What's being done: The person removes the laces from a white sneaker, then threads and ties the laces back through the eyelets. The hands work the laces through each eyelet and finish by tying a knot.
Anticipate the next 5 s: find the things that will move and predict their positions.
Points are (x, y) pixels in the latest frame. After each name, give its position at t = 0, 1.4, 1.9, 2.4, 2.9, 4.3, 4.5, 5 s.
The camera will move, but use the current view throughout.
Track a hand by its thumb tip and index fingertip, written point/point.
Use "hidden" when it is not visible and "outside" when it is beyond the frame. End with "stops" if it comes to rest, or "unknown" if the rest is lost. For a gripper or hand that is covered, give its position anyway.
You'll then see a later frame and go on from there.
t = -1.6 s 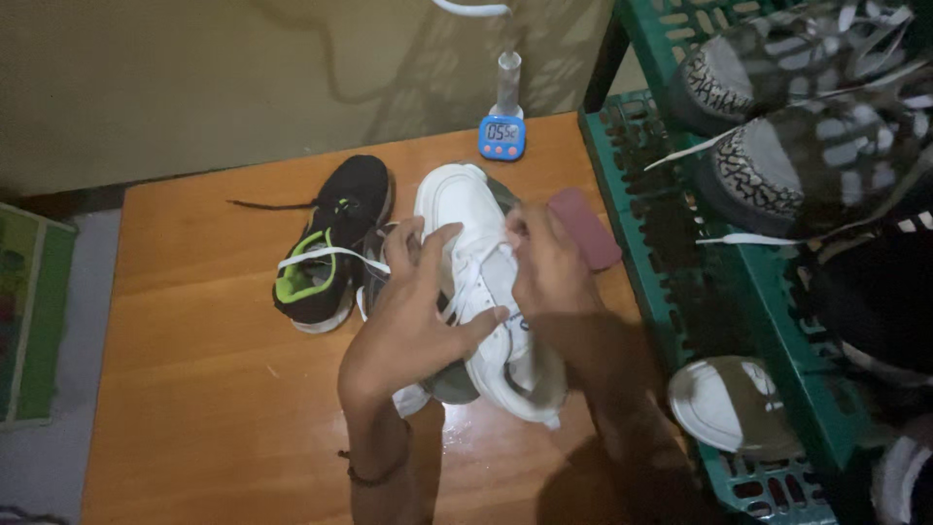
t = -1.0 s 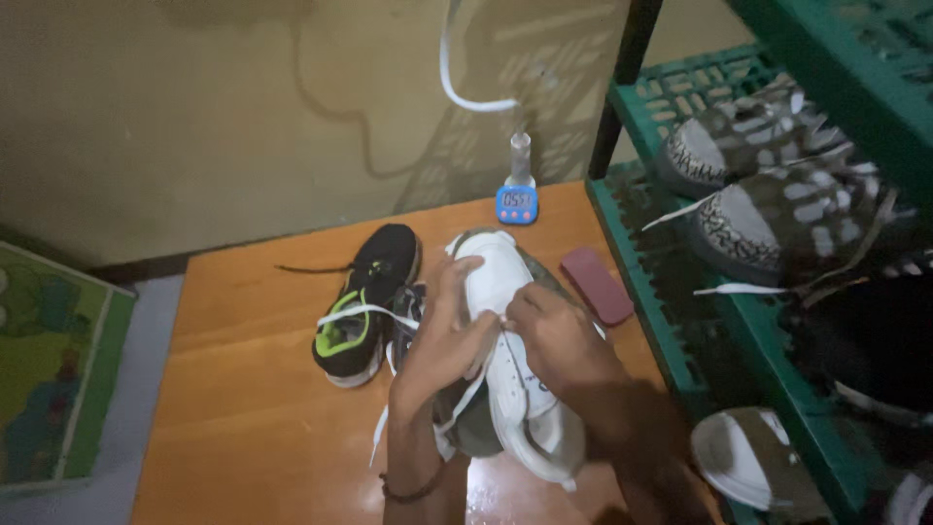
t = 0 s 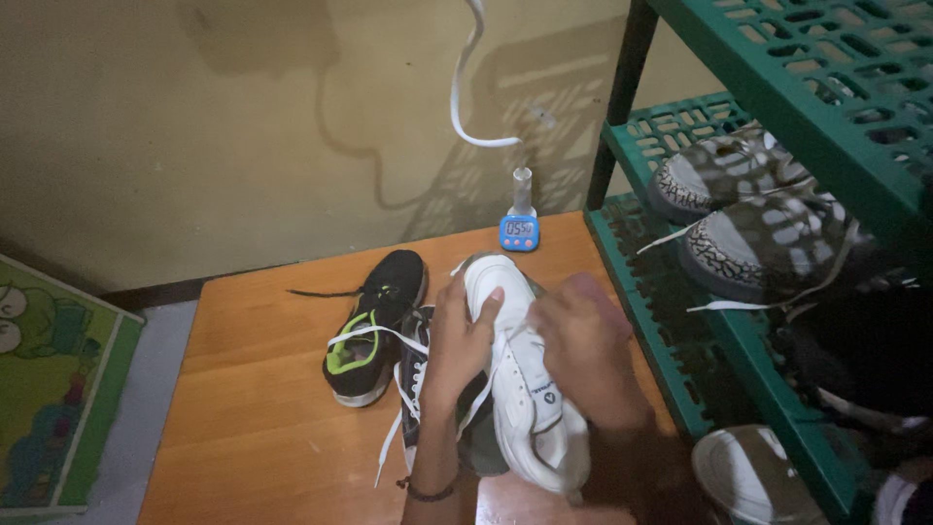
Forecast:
white sneaker: (522, 367) (507, 371) (517, 372) (506, 372) (507, 366) (497, 356) (502, 356) (503, 341)
white shoelace: (516, 334) (487, 347) (553, 307) (487, 342) (497, 333) (472, 368) (520, 357) (496, 363)
left hand: (499, 291)/(474, 258) (484, 296)/(470, 270) (486, 295)/(468, 264) (476, 298)/(467, 273) (467, 295)/(458, 282) (463, 294)/(438, 259) (470, 292)/(442, 257) (489, 294)/(457, 259)
right hand: (547, 320)/(541, 317) (503, 357)/(498, 338) (601, 275)/(611, 268) (498, 344)/(500, 332) (516, 334)/(522, 324) (535, 408)/(531, 368) (540, 472)/(513, 423) (491, 413)/(485, 374)

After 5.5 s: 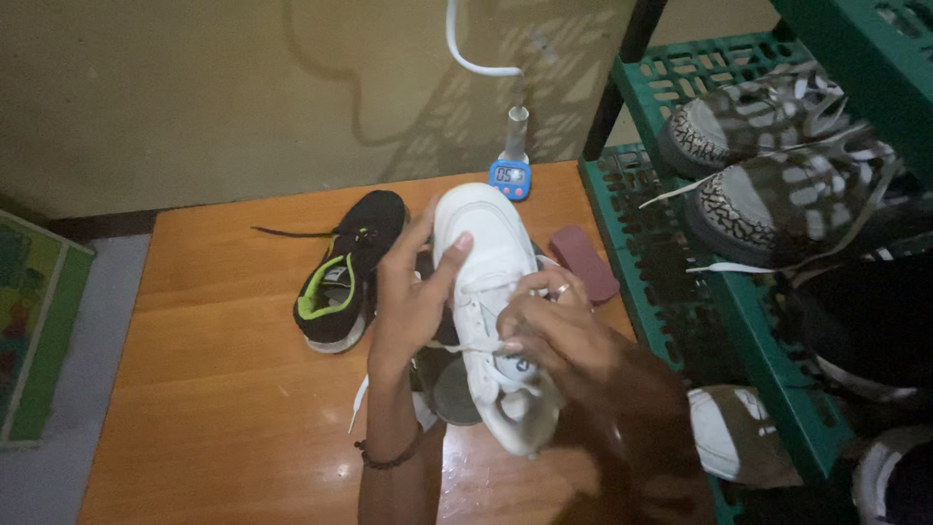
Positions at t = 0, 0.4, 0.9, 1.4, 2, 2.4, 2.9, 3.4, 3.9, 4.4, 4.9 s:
white sneaker: (494, 312) (490, 308) (507, 301) (510, 304) (513, 307) (510, 307) (513, 317) (508, 310) (520, 306) (515, 305) (510, 305)
white shoelace: (481, 346) (563, 288) (519, 322) (528, 294) (529, 314) (524, 311) (529, 315) (514, 317) (537, 300) (537, 306) (524, 303)
left hand: (468, 240)/(445, 200) (454, 226)/(443, 200) (490, 259)/(490, 219) (506, 306)/(497, 261) (525, 339)/(498, 243) (532, 348)/(511, 259) (518, 333)/(498, 265) (519, 333)/(500, 268) (522, 333)/(502, 271) (520, 335)/(475, 238) (517, 334)/(468, 234)
right hand: (508, 348)/(510, 331) (672, 304)/(659, 295) (520, 423)/(513, 403) (555, 321)/(543, 296) (536, 281)/(543, 264) (540, 274)/(540, 271) (548, 273)/(556, 262) (531, 275)/(534, 273) (557, 258)/(559, 247) (584, 226)/(592, 207) (534, 243)/(544, 222)

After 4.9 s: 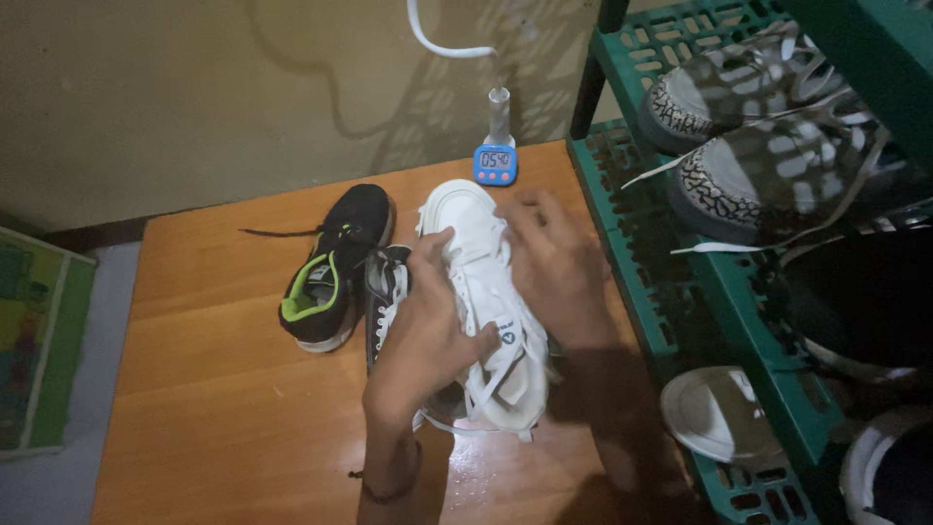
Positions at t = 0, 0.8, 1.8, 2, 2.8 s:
white shoelace: (500, 298) (510, 271) (549, 239) (511, 289) (673, 357)
left hand: (495, 330)/(439, 230) (506, 333)/(461, 237) (507, 335)/(451, 235) (504, 335)/(449, 237) (501, 318)/(458, 241)
right hand: (507, 236)/(516, 213) (513, 273)/(525, 259) (611, 198)/(605, 204) (509, 270)/(525, 262) (496, 290)/(490, 267)

